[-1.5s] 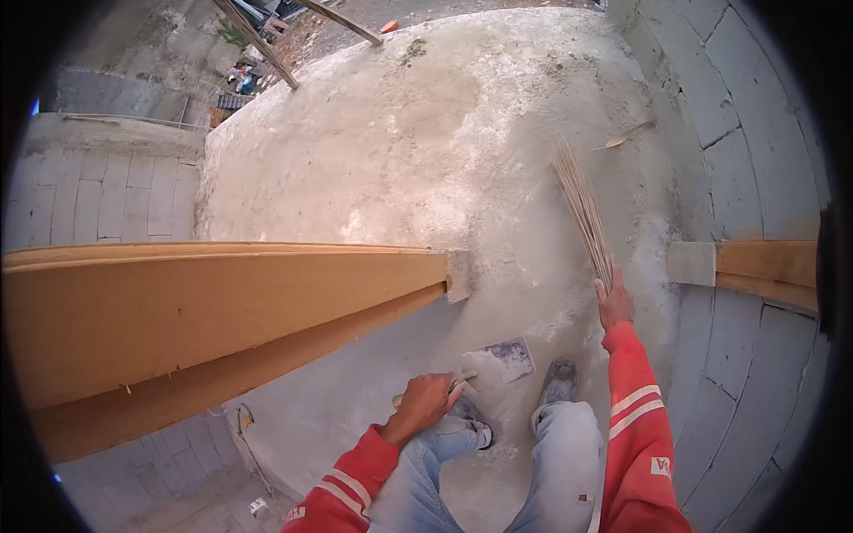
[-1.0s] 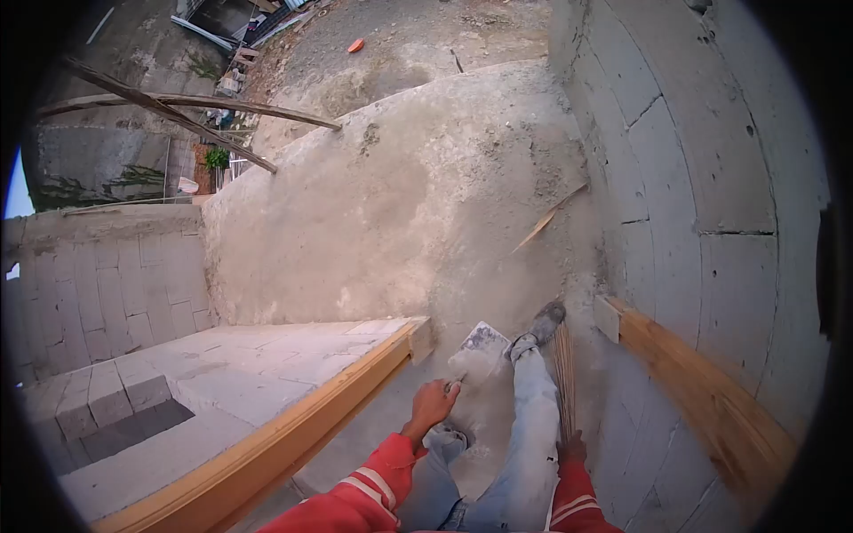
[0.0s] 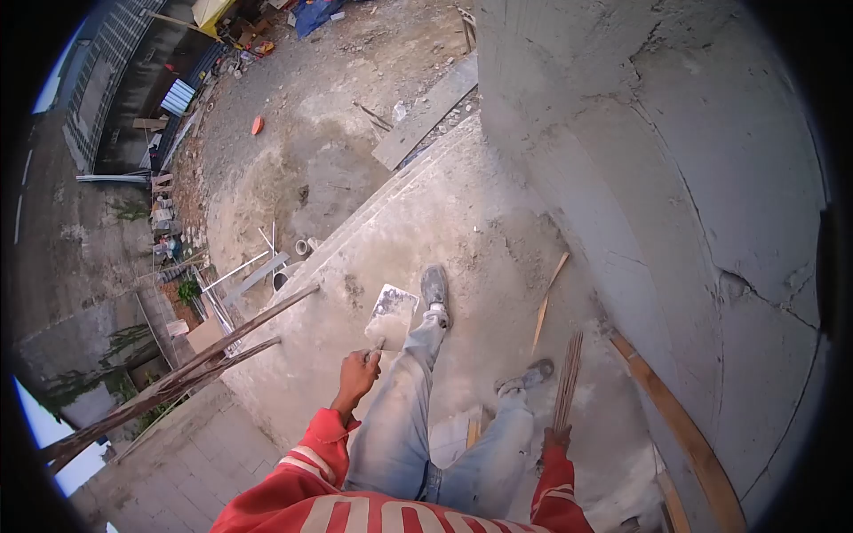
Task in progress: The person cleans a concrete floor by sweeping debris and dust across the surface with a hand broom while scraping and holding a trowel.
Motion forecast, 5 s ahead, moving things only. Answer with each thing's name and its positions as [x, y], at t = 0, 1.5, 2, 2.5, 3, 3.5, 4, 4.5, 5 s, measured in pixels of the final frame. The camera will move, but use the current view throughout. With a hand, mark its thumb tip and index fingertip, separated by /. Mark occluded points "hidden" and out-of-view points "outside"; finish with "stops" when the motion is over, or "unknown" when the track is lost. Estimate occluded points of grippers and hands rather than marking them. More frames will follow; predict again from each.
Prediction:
stick hand broom: [566, 389] [477, 337] [524, 357] [528, 331] [477, 340] [561, 309] [487, 332] [485, 363] [481, 356]
metal trowel with wooden handle: [388, 324] [378, 273] [363, 298] [375, 283] [376, 319] [349, 348] [369, 345] [382, 294] [403, 262]
thin bent wood strip: [546, 298] [546, 298] [565, 292] [569, 253] [569, 253] [569, 253] [501, 280] [505, 319] [498, 328]
left hand: [378, 352]/[376, 366] [366, 282]/[367, 292] [356, 307]/[360, 313] [360, 295]/[355, 302] [359, 331]/[354, 335] [340, 361]/[340, 367] [357, 356]/[355, 363] [364, 299]/[353, 297] [387, 265]/[375, 264]
right hand: [547, 429]/[564, 426] [456, 362]/[474, 356] [498, 388]/[513, 387] [508, 358]/[527, 351] [473, 377]/[482, 368] [553, 340]/[567, 331] [484, 362]/[496, 349] [463, 387]/[476, 389] [453, 373]/[467, 373]

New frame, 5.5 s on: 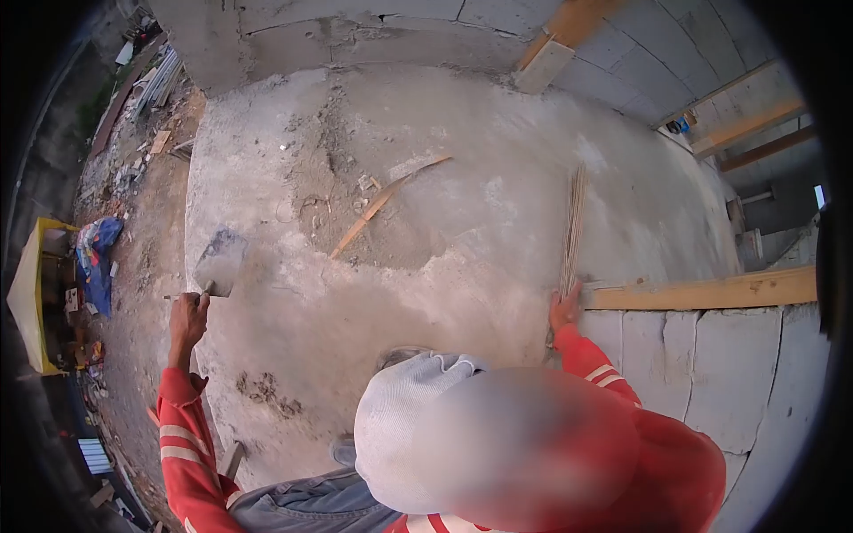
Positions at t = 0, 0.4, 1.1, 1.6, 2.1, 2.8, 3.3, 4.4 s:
stick hand broom: [573, 243] [505, 266] [424, 183] [399, 127] [369, 166] [401, 175] [324, 149] [335, 195]
metal trowel with wooden handle: [216, 269] [223, 265] [206, 284] [226, 295] [212, 304] [206, 292] [193, 319] [195, 324]
thin bent wood strip: [382, 197] [382, 197] [308, 252] [265, 321] stops
left hand: [206, 293]/[201, 314] [211, 289]/[204, 309] [197, 311]/[189, 328] [214, 326]/[204, 336] [203, 334]/[194, 343] [196, 320]/[187, 331] [187, 349]/[180, 361] [189, 357]/[180, 366]
right hand: [556, 291]/[579, 277] [525, 337]/[538, 310] [481, 243]/[479, 211] [443, 165]/[441, 138] [428, 191]/[410, 167] [472, 206]/[459, 179] [391, 159]/[370, 144] [414, 199]/[387, 180]

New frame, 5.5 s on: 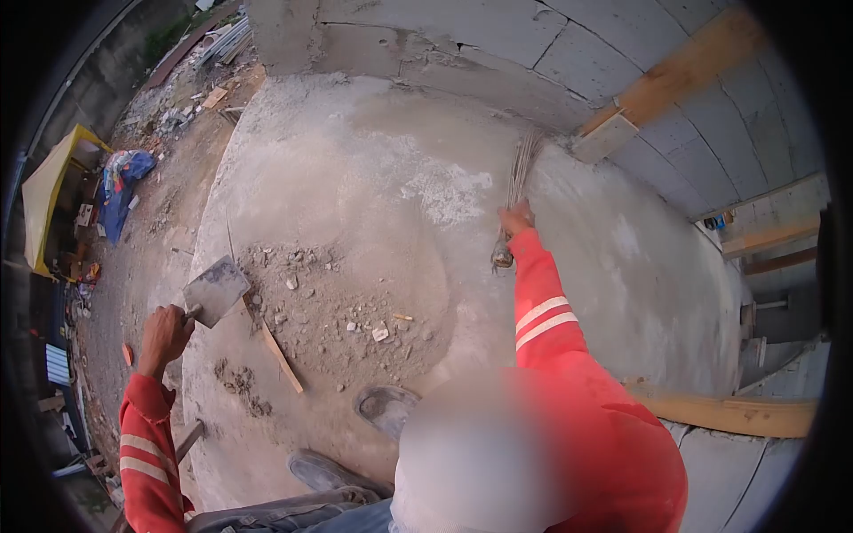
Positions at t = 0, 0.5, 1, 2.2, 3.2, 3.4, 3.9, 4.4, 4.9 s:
stick hand broom: [517, 184] [515, 181] [452, 175] [458, 163] [450, 134] [447, 127] [387, 214] [380, 164] [485, 204]
metal trowel with wooden handle: [212, 294] [211, 295] [210, 296] [205, 308] [200, 319] [197, 318] [199, 319] [196, 315] [195, 313]
left hand: [189, 321]/[177, 327] [190, 322]/[179, 326] [190, 324]/[178, 328] [188, 332]/[179, 336] [182, 345]/[171, 351] [180, 346]/[170, 353] [181, 345]/[170, 352] [179, 343]/[168, 350] [177, 341]/[165, 345]
right hand: [504, 210]/[521, 202] [496, 209]/[515, 204] [440, 206]/[462, 196] [466, 206]/[478, 182] [501, 174]/[496, 148] [497, 168]/[490, 142] [470, 229]/[447, 208] [445, 193]/[427, 173] [526, 261]/[522, 232]

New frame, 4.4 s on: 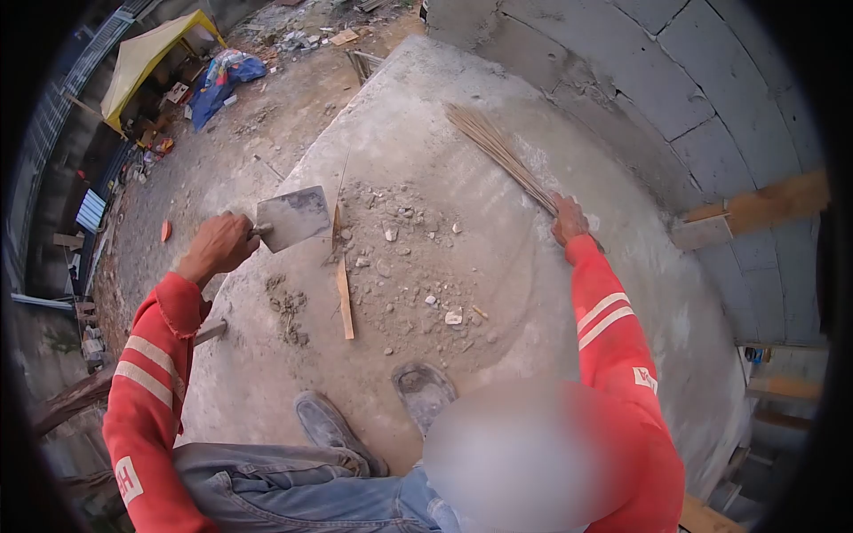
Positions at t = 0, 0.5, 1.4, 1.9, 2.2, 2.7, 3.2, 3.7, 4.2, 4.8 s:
stick hand broom: [513, 165] [587, 244] [499, 141] [404, 263] [408, 272] [408, 88] [355, 223] [479, 195] [476, 355] outside
metal trowel with wooden handle: [285, 221] [283, 219] [241, 185] [216, 195] [131, 313] [129, 477] [674, 446] [601, 461] [599, 483] [592, 483]
thin bent wood strip: [341, 260] [341, 260] [341, 260] [306, 267] [279, 289] stops
left hand: [253, 240]/[237, 242] [252, 237]/[236, 235] [220, 209]/[206, 218] [203, 235]/[204, 257] [121, 375]/[145, 407] [143, 522]/outside [751, 430]/[777, 406] [654, 444]/[674, 429] [630, 473]/[647, 464] [624, 472]/[640, 459]
right hand: [559, 218]/[551, 193] [600, 311]/[607, 284] [541, 193]/[534, 167] [494, 311]/[469, 281] [543, 344]/[513, 285] [519, 93]/[495, 68] [436, 258]/[394, 210] [532, 245]/[529, 212] [495, 377]/[477, 345] [433, 526]/[402, 513]

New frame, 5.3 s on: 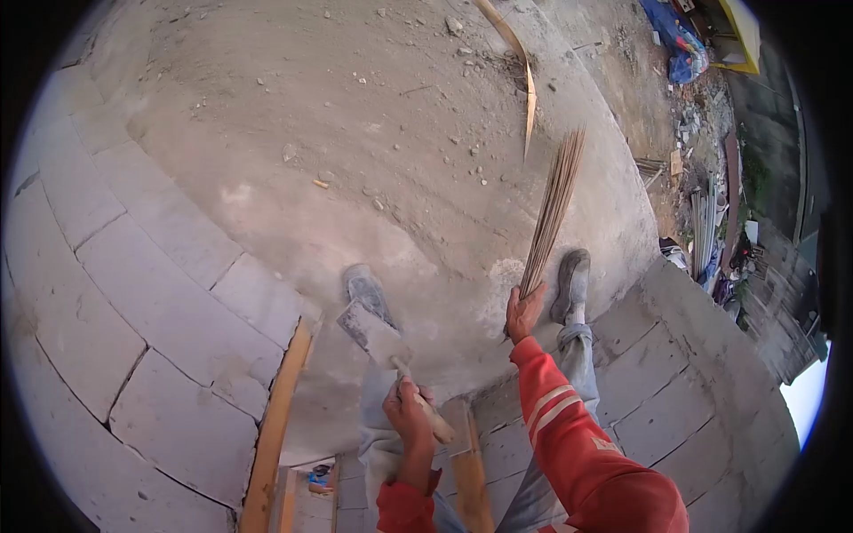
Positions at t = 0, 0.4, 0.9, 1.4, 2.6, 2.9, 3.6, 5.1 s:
stick hand broom: [549, 221] [500, 167] [327, 115] [488, 290] [414, 108] [497, 236] [365, 162] [458, 388]
metal trowel with wooden handle: [382, 345] [376, 346] [338, 349] [335, 364] [401, 345] [495, 399] [583, 416] [562, 444]
thin bent wood strip: [525, 61] [528, 64] hidden hidden outside stops
left hand: [405, 379]/[415, 392] [395, 379]/[403, 393] [361, 381]/[372, 394] [354, 392]/[365, 404] [437, 361]/[455, 369] [540, 414]/[562, 418] [610, 418]/[621, 418] [585, 453]/[598, 447]
right hand: [518, 287]/[539, 277] [464, 215]/[499, 203] [319, 166]/[355, 142] [444, 324]/[461, 325] [511, 167]/[509, 128] [599, 253]/[587, 219] [454, 149]/[453, 122] [502, 381]/[487, 365]

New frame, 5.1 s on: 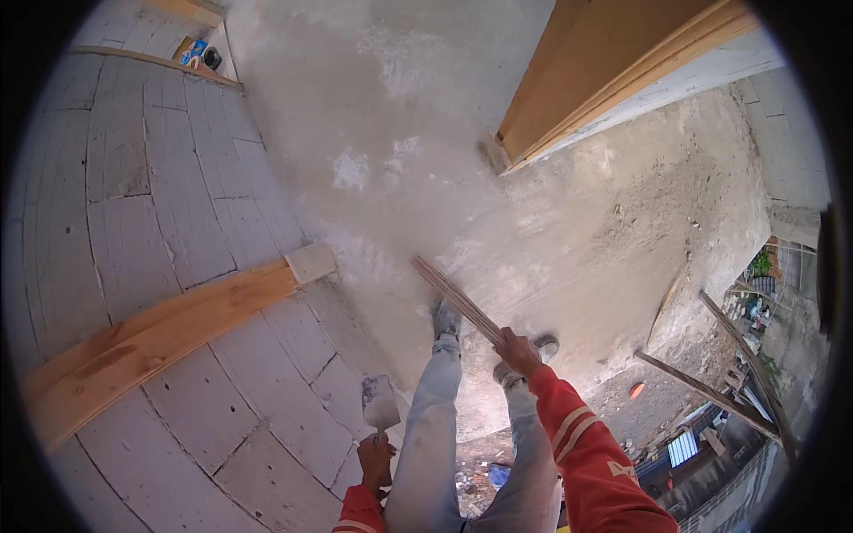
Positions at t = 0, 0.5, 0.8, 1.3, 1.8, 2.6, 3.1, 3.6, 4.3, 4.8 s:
stick hand broom: [464, 304] [559, 270] [598, 232] [615, 307] [692, 246] [661, 322] [720, 235] [660, 329] [694, 224] [644, 357]
metal trowel with wooden handle: [380, 406] [437, 454] [512, 460] [553, 419] [570, 410] [621, 287] [653, 203] [666, 192] [667, 204] [659, 201]
thin bent wood strip: [662, 306] [662, 306] [662, 306] [662, 306] [662, 306] [662, 306] [711, 249] [712, 228] stops
left hand: [384, 434]/[388, 444] [445, 504]/[420, 500] [528, 503]/[506, 508] [556, 450]/[544, 460] [573, 441]/[569, 456] [630, 318]/[609, 323] [661, 214]/[666, 227] [674, 201]/[681, 208] [673, 214]/[678, 221] [666, 209]/[670, 216]
right hand: [495, 348]/[504, 335] [577, 324]/[587, 309] [612, 274]/[617, 259] [637, 338]/[636, 322] [695, 283]/[699, 272] [652, 297]/[648, 300] [713, 219]/[706, 230] [653, 310]/[647, 323] [678, 210]/[680, 228] [638, 343]/[636, 344]

